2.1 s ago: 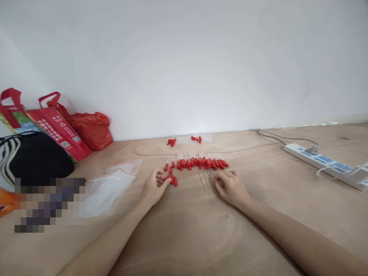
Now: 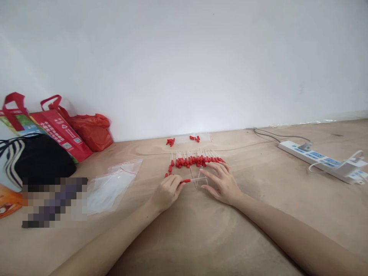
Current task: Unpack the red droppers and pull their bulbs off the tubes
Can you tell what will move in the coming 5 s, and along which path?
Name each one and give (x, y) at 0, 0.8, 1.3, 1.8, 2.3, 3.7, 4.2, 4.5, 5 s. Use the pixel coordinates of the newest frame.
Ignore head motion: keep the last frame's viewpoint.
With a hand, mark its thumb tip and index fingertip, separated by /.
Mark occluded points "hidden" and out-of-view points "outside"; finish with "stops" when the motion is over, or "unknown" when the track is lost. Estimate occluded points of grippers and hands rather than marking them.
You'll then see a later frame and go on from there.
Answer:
red rubber dropper bulb: (185, 181) (190, 189) (191, 192) (191, 192) (156, 168) (164, 177) stops
red rubber dropper bulb: (170, 169) (170, 169) (170, 169) (170, 169) (170, 169) (162, 164) (189, 188) (190, 189) (191, 192)
clear glass dropper tube: (198, 179) (199, 189) (200, 191) (200, 191) (216, 167) hidden hidden hidden hidden
clear glass dropper tube: hidden hidden hidden hidden hidden (165, 156) (200, 186) (200, 187) (199, 191)
left hand: (183, 184)/(183, 185) (193, 191)/(192, 190) (191, 191)/(191, 193) (190, 191)/(191, 194) (157, 170)/(159, 166) (164, 165)/(162, 170) (186, 191)/(187, 190) (189, 191)/(190, 188) (192, 193)/(191, 195)
right hand: (204, 186)/(201, 171) (200, 190)/(199, 188) (201, 192)/(200, 191) (202, 192)/(201, 192) (219, 171)/(212, 167) (206, 178)/(206, 172) (201, 188)/(197, 179) (201, 189)/(197, 186) (202, 193)/(201, 193)

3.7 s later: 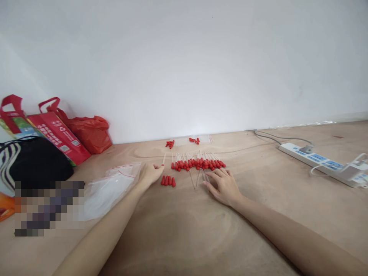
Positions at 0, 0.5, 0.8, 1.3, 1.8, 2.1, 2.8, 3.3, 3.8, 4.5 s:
red rubber dropper bulb: (162, 167) (188, 193) (189, 193) (190, 195) (184, 193) (176, 181) (159, 178) (146, 173) stops
red rubber dropper bulb: (173, 166) (173, 166) (173, 166) (173, 166) (173, 166) (173, 166) (173, 166) (173, 166) (178, 176) (187, 193)
clear glass dropper tube: (164, 159) (200, 190) (200, 192) (200, 196) (202, 193) (209, 179) (209, 179) hidden hidden hidden
clear glass dropper tube: (173, 159) (173, 159) (173, 159) (173, 159) (173, 159) (173, 159) (173, 159) (173, 159) (181, 169) (198, 191)
left hand: (163, 168)/(161, 174) (186, 195)/(187, 194) (188, 195)/(190, 193) (192, 198)/(191, 199) (186, 194)/(189, 197) (175, 183)/(179, 179) (158, 175)/(158, 181) (164, 166)/(162, 171) unknown
right hand: (206, 182)/(206, 175) (201, 192)/(197, 183) (201, 193)/(197, 191) (202, 197)/(201, 197) (207, 194)/(205, 194) (214, 182)/(209, 179) (212, 179)/(209, 177) (214, 175)/(212, 176) (218, 173)/(216, 174) (201, 195)/(198, 189)

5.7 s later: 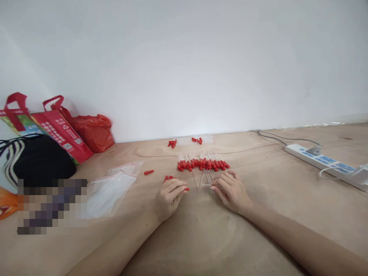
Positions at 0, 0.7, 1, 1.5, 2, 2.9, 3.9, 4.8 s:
red rubber dropper bulb: (148, 172) (150, 171) (150, 171) (152, 177) (154, 182) hidden hidden hidden
red rubber dropper bulb: (186, 189) (158, 178) (158, 178) (158, 182) (161, 185) (163, 180) stops
red rubber dropper bulb: hidden hidden hidden hidden hidden hidden (182, 184) (194, 195)
clear glass dropper tube: (208, 186) (216, 179) hidden hidden hidden hidden hidden hidden
clear glass dropper tube: hidden hidden hidden hidden hidden hidden (196, 178) (203, 195)
left hand: (182, 188)/(187, 187) (152, 171)/(152, 172) (148, 173)/(152, 172) (158, 175)/(157, 177) (161, 186)/(160, 179) (161, 171)/(157, 176) (178, 186)/(178, 186) (194, 196)/(195, 197)
right hand: (214, 186)/(213, 188) (219, 180)/(216, 180) (216, 181)/(213, 180) (215, 181)/(214, 182) (215, 181)/(215, 184) (215, 181)/(215, 184) (213, 184)/(211, 171) (205, 195)/(203, 194)

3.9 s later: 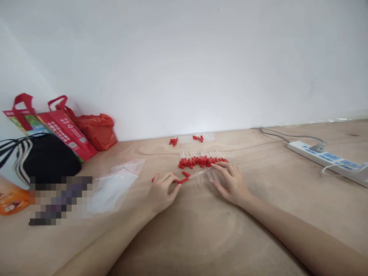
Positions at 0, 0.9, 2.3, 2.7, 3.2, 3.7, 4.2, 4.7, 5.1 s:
red rubber dropper bulb: (182, 181) (194, 192) (157, 178) (158, 178) stops
red rubber dropper bulb: hidden hidden hidden (180, 165) (180, 159) (190, 181) (194, 185) (195, 190) (195, 192)
clear glass dropper tube: (197, 175) (204, 192) (218, 176) hidden hidden hidden hidden hidden hidden
clear glass dropper tube: hidden hidden hidden hidden (183, 154) (203, 179) (206, 185) (203, 190) (204, 192)
left hand: (179, 183)/(179, 183) (194, 193)/(195, 194) (163, 175)/(160, 175) (178, 168)/(176, 165) (182, 159)/(183, 159) (186, 184)/(188, 180) (191, 189)/(194, 184) (195, 191)/(197, 189) (194, 192)/(196, 194)
right hand: (213, 181)/(211, 169) (205, 192)/(203, 191) (222, 176)/(218, 176) (216, 178)/(215, 177) (216, 177)/(216, 177) (210, 186)/(207, 170) (207, 186)/(205, 185) (205, 191)/(203, 189) (206, 192)/(205, 192)

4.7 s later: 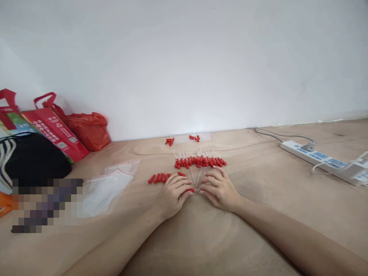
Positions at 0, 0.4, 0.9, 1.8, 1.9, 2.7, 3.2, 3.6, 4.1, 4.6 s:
red rubber dropper bulb: (182, 174) (182, 174) (182, 174) (182, 174) (182, 174) (182, 174) (170, 163) (151, 171) hidden hidden
red rubber dropper bulb: (191, 190) (191, 192) (190, 193) (148, 175) (147, 177) hidden hidden hidden hidden hidden
clear glass dropper tube: (200, 190) (200, 192) (201, 193) (217, 175) (217, 177) hidden hidden hidden hidden hidden
left hand: (192, 192)/(194, 190) (191, 193)/(192, 194) (186, 192)/(188, 194) (149, 175)/(147, 175) (151, 175)/(149, 177) (168, 175)/(168, 174) (167, 166)/(170, 167) (153, 175)/(151, 175) (176, 162)/(170, 167) (175, 160)/(173, 166)
right hand: (202, 191)/(199, 190) (202, 192)/(201, 192) (206, 192)/(205, 192) (221, 175)/(216, 175) (220, 176)/(215, 175) (217, 175)/(213, 174) (218, 175)/(214, 174) stops

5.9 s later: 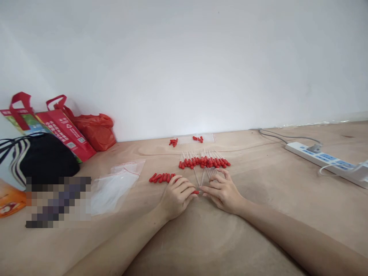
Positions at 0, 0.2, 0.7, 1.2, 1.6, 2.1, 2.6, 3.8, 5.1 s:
red rubber dropper bulb: (195, 192) (196, 194) (185, 186) (156, 172) (156, 176) hidden hidden hidden hidden
red rubber dropper bulb: hidden hidden hidden hidden hidden hidden (181, 164) (175, 164) (198, 192)
clear glass dropper tube: (203, 192) (205, 194) (213, 177) (218, 174) hidden hidden hidden hidden hidden
clear glass dropper tube: hidden hidden hidden hidden hidden hidden hidden (179, 157) (206, 192)
left hand: (196, 194)/(196, 194) (195, 195)/(194, 197) (182, 186)/(185, 186) (158, 173)/(155, 171) (164, 176)/(160, 174) (154, 169)/(152, 171) (170, 164)/(169, 162) (178, 160)/(174, 165) (198, 192)/(199, 193)
right hand: (205, 193)/(198, 190) (206, 194)/(202, 194) (218, 180)/(215, 180) (218, 173)/(216, 175) (207, 182)/(207, 180) (203, 194)/(204, 175) (208, 189)/(209, 179) (216, 177)/(214, 177) (208, 191)/(207, 191)

